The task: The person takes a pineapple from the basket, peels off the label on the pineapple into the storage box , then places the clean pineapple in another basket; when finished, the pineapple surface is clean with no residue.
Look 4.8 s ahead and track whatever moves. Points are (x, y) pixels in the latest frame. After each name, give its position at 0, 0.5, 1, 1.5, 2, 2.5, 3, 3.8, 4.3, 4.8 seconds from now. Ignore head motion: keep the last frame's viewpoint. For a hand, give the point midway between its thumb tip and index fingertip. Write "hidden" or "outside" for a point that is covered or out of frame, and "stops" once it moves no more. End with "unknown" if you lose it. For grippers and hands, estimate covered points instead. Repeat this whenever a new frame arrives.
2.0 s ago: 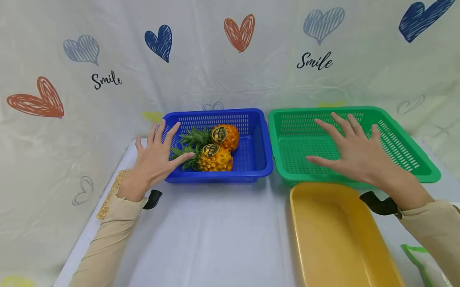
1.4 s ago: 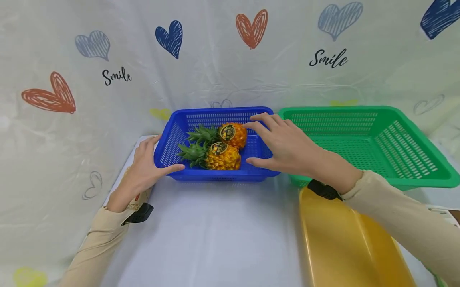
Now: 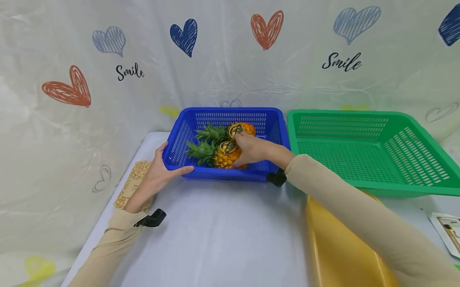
yellow pineapple with green crown: (222, 156) (222, 156) (222, 156) (220, 155) (221, 147) (226, 138) (235, 196) (261, 219) (262, 220) (259, 215)
round black and gold sticker label: (228, 147) (228, 147) (228, 148) (226, 146) (227, 133) (234, 125) (244, 183) (268, 208) (271, 210) (268, 207)
right hand: (237, 153) (241, 160) (240, 160) (240, 160) (243, 148) (250, 142) (262, 196) (283, 222) (280, 221) (276, 217)

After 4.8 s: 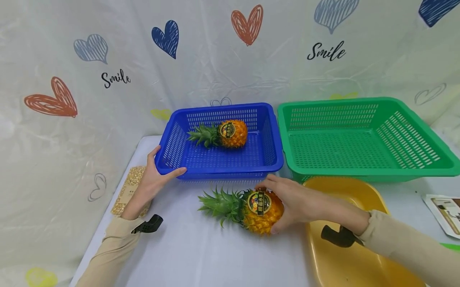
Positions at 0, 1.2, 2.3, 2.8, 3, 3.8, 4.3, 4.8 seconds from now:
yellow pineapple with green crown: (250, 211) (253, 206) (252, 204) stops
round black and gold sticker label: (259, 203) (262, 197) (258, 194) (254, 189) (254, 191) (254, 190) (254, 189) (252, 193)
right hand: (267, 211) (268, 204) (276, 188) (256, 189) (254, 191) (254, 194) stops

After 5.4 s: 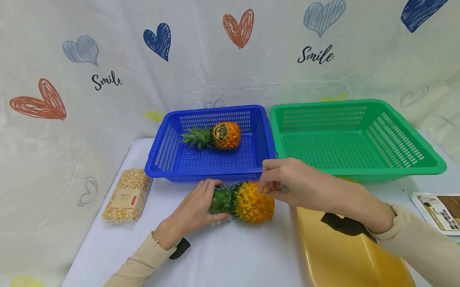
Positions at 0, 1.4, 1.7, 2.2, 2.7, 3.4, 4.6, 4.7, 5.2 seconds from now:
round black and gold sticker label: (274, 187) (319, 229) stops
right hand: (271, 196) (322, 227) (321, 229) (319, 230) (319, 231) (319, 222) (305, 212) (297, 208) (263, 203)

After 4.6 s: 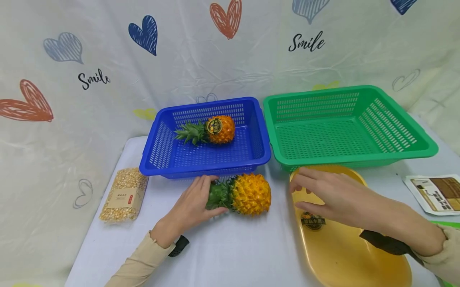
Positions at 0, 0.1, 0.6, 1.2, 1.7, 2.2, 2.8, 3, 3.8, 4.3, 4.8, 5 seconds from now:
yellow pineapple with green crown: (241, 195) (241, 195) (241, 197) (241, 198) (240, 199) (244, 202) (299, 181) (330, 158) (353, 120) (351, 124) (344, 138) (344, 140)
left hand: (229, 195) (228, 196) (229, 197) (227, 199) (229, 197) (230, 199) (212, 169) (222, 167) (287, 177) (299, 156) (297, 146) (296, 146)
right hand: (300, 202) (292, 199) (259, 196) (253, 197) (256, 199) (261, 203) (321, 184) (357, 160) (382, 121) (375, 125) (367, 137) (366, 137)

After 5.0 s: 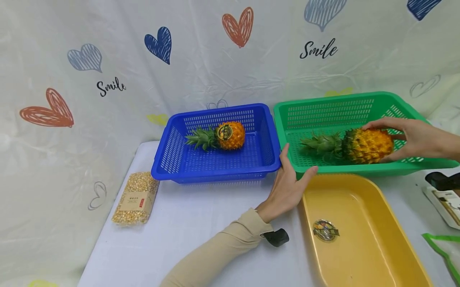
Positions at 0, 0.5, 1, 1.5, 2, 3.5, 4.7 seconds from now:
left hand: (307, 152) (308, 153) (308, 153) (309, 153) (309, 153) (304, 162) (173, 163)
right hand: (381, 145) (382, 146) (381, 146) (379, 144) (371, 145) (331, 122) (229, 124)

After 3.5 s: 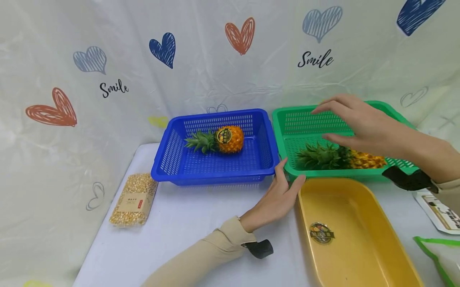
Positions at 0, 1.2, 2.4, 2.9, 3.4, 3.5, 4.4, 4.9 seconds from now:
orange pineapple with green crown: (221, 140) (221, 140) (219, 139) (220, 139) (217, 135) (217, 130) (227, 163) (251, 193)
left hand: (301, 165) (173, 164) (174, 165) unknown
right hand: (327, 127) (229, 127) (231, 137) (232, 138) (231, 133) (230, 130) (248, 164) (270, 193)

